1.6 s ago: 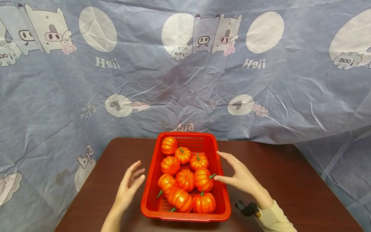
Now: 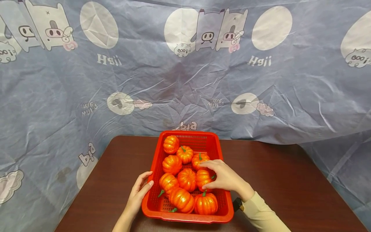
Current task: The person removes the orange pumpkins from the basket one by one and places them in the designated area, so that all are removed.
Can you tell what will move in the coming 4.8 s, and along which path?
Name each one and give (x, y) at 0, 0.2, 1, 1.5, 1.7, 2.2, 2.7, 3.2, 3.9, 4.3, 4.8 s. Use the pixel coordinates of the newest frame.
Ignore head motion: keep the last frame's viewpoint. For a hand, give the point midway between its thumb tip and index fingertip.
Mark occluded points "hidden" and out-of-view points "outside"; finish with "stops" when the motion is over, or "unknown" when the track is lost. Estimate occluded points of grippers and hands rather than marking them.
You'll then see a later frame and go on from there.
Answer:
small orange pumpkin: (205, 180) (205, 180) (204, 179) (205, 173) (208, 171) (217, 167) (231, 164) (237, 162) (242, 163) (242, 166) (239, 169)
right hand: (204, 177) (203, 177) (203, 178) (206, 172) (210, 170) (223, 165) (236, 163) (243, 162) (248, 161) (246, 163) (244, 166)

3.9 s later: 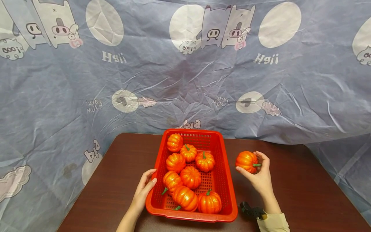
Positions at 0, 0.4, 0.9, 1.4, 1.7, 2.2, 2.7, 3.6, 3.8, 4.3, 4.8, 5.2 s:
small orange pumpkin: (247, 162) (247, 165) (244, 169) (240, 169) (240, 167) stops
right hand: (253, 160) (250, 163) (248, 166) (246, 168) (248, 168) (249, 169) (251, 167) (253, 149) (246, 144) (224, 144) (216, 144) (208, 147)

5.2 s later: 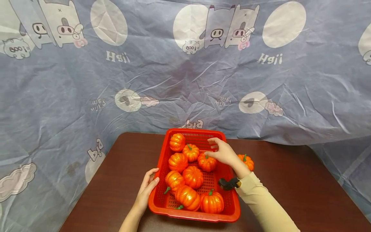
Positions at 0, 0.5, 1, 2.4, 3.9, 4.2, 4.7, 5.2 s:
small orange pumpkin: (207, 162) (207, 162) (207, 163) (225, 146) (266, 158) (267, 160) (266, 162) (266, 166)
right hand: (211, 147) (209, 150) (211, 154) (235, 135) (279, 149) (281, 152) (280, 154) (280, 158)

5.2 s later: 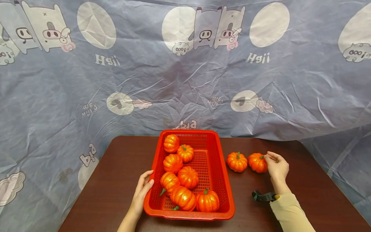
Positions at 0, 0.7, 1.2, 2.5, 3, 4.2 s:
right hand: (271, 154) (272, 152) (268, 146) (225, 146) (208, 156) (189, 188)

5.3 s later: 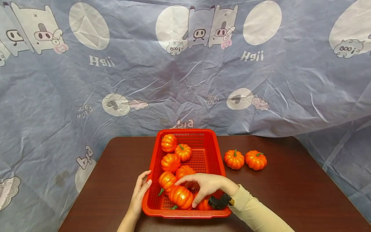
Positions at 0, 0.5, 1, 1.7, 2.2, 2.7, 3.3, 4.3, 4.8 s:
small orange pumpkin: (181, 197) (182, 197) (181, 188) (199, 163) (219, 150) (242, 146) (266, 145) (280, 152) (279, 158)
right hand: (188, 196) (188, 195) (189, 184) (207, 159) (228, 148) (252, 148) (275, 147) (289, 155) (288, 161)

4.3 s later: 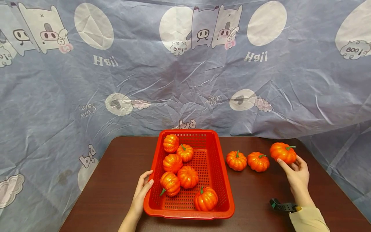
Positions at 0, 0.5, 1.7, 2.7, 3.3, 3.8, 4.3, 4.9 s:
small orange pumpkin: (283, 154) (282, 160) (280, 163) stops
right hand: (292, 158) (291, 163) (291, 159) (262, 138) (233, 148) (214, 168) (206, 182) (206, 189)

